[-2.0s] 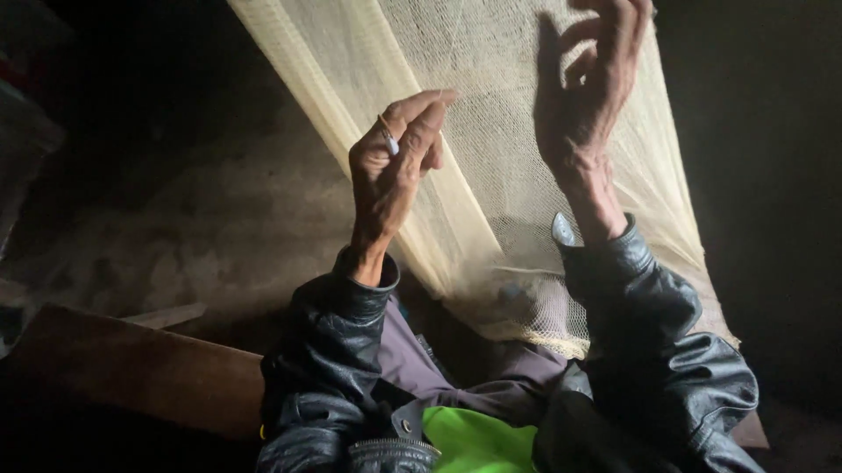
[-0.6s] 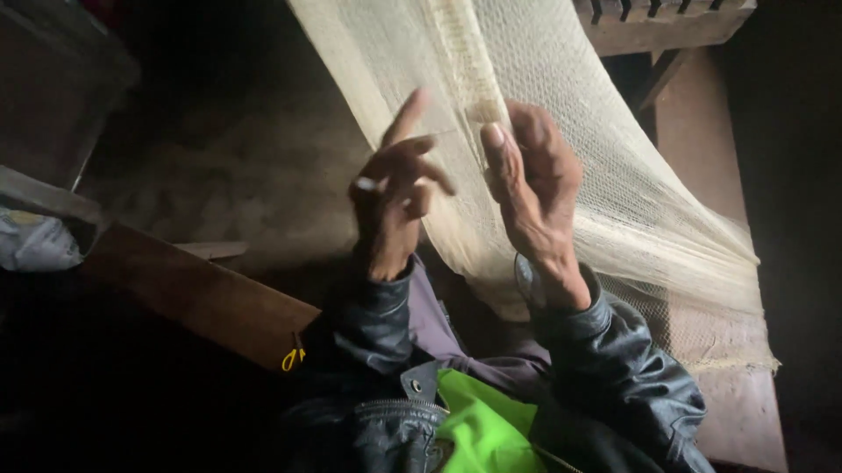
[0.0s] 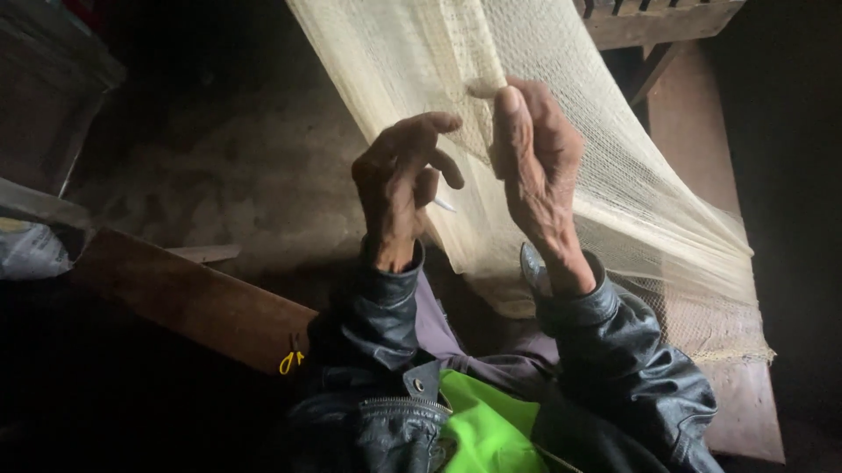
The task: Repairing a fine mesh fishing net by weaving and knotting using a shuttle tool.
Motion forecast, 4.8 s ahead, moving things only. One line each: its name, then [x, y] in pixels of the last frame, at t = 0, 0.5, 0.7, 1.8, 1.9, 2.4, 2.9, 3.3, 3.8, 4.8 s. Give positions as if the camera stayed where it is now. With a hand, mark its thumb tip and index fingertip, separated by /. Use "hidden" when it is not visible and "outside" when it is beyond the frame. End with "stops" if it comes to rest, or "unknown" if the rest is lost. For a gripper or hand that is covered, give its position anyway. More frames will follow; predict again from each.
netting shuttle wound with white thread: [439, 202] [419, 228] [413, 226] [417, 308] [418, 321] [351, 290] [293, 263] [280, 276] [348, 270] hidden
cream fine mesh fishing net: [526, 164] [510, 154] [509, 152] [528, 152] [529, 152] [536, 151] [526, 150] [521, 157] [522, 157] [524, 137]
left hand: [430, 132]/[452, 131] [385, 173]/[398, 169] [379, 172]/[390, 165] [387, 230]/[411, 247] [397, 246]/[415, 265] [443, 309]/[472, 318] [250, 255]/[260, 218] [246, 283]/[282, 251] [351, 280]/[399, 279] [466, 269]/[498, 271]
right hand: [514, 107]/[478, 97] [500, 82]/[496, 88] [510, 67]/[506, 74] [488, 81]/[492, 73] [490, 81]/[498, 77] [502, 66]/[505, 59] [505, 58]/[489, 55] [497, 51]/[518, 21] [516, 44]/[515, 47] [485, 47]/[513, 12]

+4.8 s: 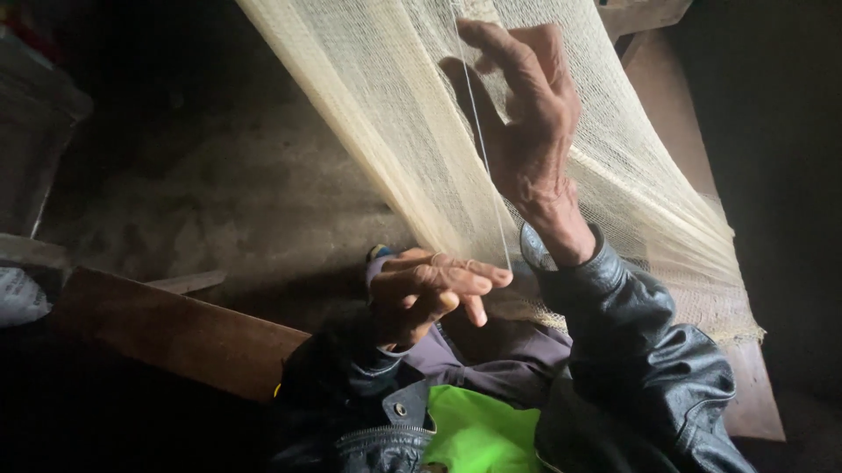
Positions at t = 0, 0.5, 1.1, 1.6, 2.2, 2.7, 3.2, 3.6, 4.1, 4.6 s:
netting shuttle wound with white thread: hidden hidden hidden hidden hidden [414, 56] [375, 67] [348, 96] [347, 81] [353, 77]
left hand: [446, 294]/[480, 291] [436, 272]/[460, 266] [459, 242]/[490, 239] [360, 151]/[390, 141] [391, 133]/[429, 110] [429, 80]/[417, 42] [389, 70]/[387, 41] [387, 73]/[378, 45] [377, 74]/[367, 49] [383, 72]/[373, 50]
right hand: [445, 63]/[469, 27] [443, 103]/[451, 79] [458, 125]/[464, 106] [498, 70]/[498, 82] [567, 55]/[556, 70] [561, 57]/[545, 95] [469, 91]/[461, 101] [438, 100]/[441, 97] [441, 98]/[434, 101] [440, 99]/[442, 107]

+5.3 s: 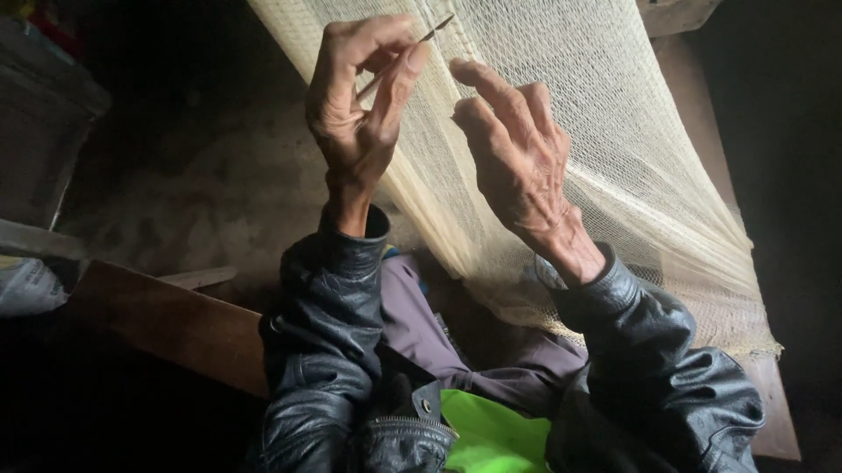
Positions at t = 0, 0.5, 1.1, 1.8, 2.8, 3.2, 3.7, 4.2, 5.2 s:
netting shuttle wound with white thread: [378, 81] [445, 30] [449, 36] [404, 21] [435, 45] [427, 75] [455, 142] [462, 168] [372, 132]
left hand: [418, 54]/[404, 32] [437, 42]/[435, 45] [462, 36]/[455, 22] [462, 57]/[451, 35] [449, 100]/[433, 87] [458, 162]/[443, 138] [475, 218]/[472, 201] [479, 232]/[481, 216] [435, 178]/[441, 173]
right hand: [463, 102]/[460, 107] [463, 107]/[461, 126] [463, 100]/[461, 109] [492, 76]/[483, 77] [482, 90]/[477, 90] [487, 89]/[476, 100] [479, 86]/[470, 87] [496, 66]/[487, 75] [531, 90]/[591, 69]

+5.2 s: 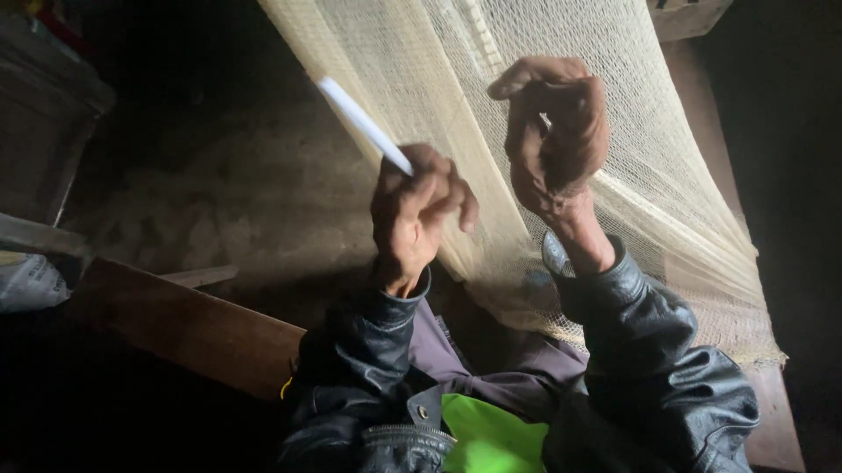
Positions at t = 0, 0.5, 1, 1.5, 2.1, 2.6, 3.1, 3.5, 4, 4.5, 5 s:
netting shuttle wound with white thread: [371, 130] [347, 105] [384, 79] [362, 86] [374, 96] [343, 100] [363, 99] [335, 110] [260, 100] [250, 88] [276, 143]
left hand: [434, 177]/[439, 172] [437, 130]/[451, 135] [466, 121]/[472, 108] [454, 120]/[459, 119] [462, 119]/[457, 105] [432, 136]/[451, 149] [448, 140]/[444, 177] [415, 166]/[431, 190] [355, 161]/[371, 191] [347, 149]/[367, 179] [380, 176]/[398, 193]
right hand: [531, 90]/[589, 67] [525, 112]/[531, 114] [514, 107]/[511, 127] [511, 105]/[503, 126] [500, 109]/[490, 124] [489, 112]/[486, 116] [440, 85]/[475, 52] [443, 66]/[455, 73] [433, 106]/[461, 79] stops

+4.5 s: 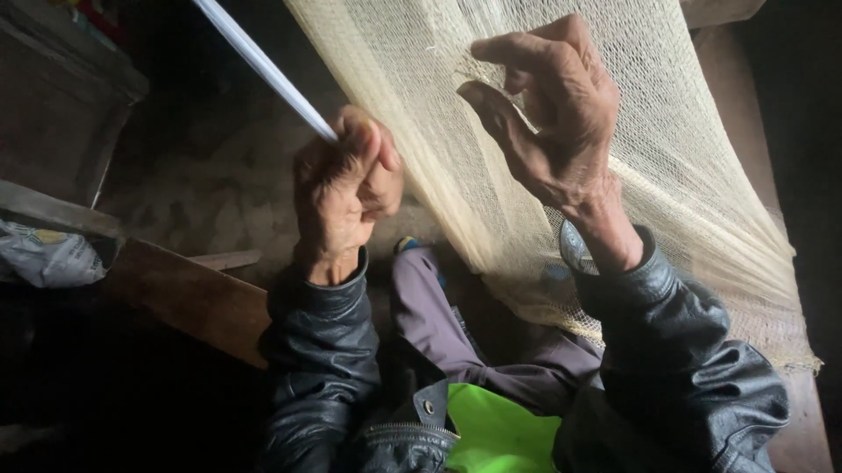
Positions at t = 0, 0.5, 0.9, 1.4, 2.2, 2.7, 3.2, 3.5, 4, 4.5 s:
netting shuttle wound with white thread: [270, 72] [295, 129] [322, 126] [343, 141] [315, 192] [342, 208] [365, 202] [322, 180] [322, 136] [306, 126]
cream fine mesh fishing net: [539, 158] [543, 160] [541, 163] [558, 166] [565, 166] [563, 174] stops
left hand: [366, 135]/[386, 166] [398, 164]/[416, 181] [415, 159]/[431, 177] [431, 172]/[451, 191] [402, 174]/[427, 164] [424, 210]/[435, 225] [419, 226]/[430, 171] [415, 162]/[432, 148] [434, 124]/[438, 95] [430, 112]/[430, 114]
right hand: [463, 89]/[485, 53] [462, 91]/[481, 58] [455, 78]/[470, 65] [456, 90]/[482, 71] [474, 83]/[496, 69] [467, 79]/[485, 67] [502, 62]/[502, 62] [504, 59]/[501, 63] [498, 67]/[499, 64] [476, 77]/[482, 64]

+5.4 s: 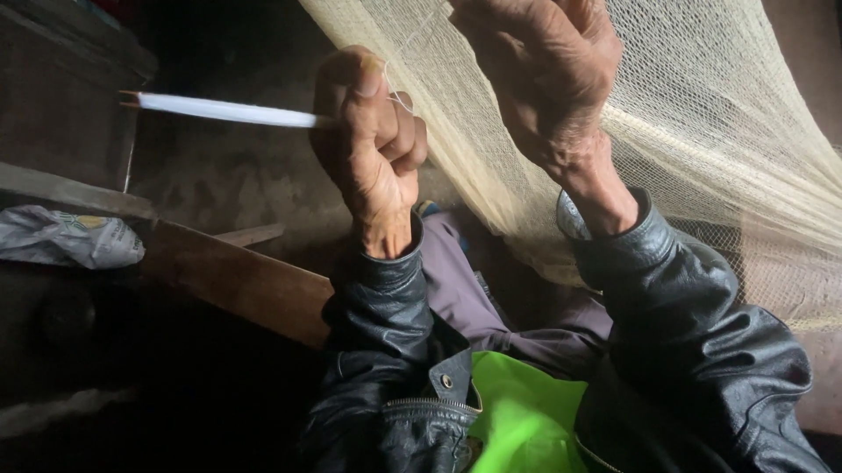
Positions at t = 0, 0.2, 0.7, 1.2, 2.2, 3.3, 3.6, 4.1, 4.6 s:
netting shuttle wound with white thread: [237, 112] [244, 110] [262, 93] [271, 98] [206, 65] [208, 35] [200, 42] [214, 88] [243, 110]
left hand: [371, 77]/[377, 78] [376, 73]/[380, 72] [386, 69]/[397, 35] [420, 48]/[418, 47] [385, 28]/[390, 7] [363, 4]/outside [361, 17]/[372, 9] [372, 55]/[379, 42] [392, 66]/[396, 66]
right hand: [489, 0]/[501, 6] [488, 1]/outside [486, 4]/[491, 12] [483, 10]/[486, 4] [450, 14]/outside [447, 17]/outside [457, 9]/outside [485, 20]/outside [479, 15]/outside

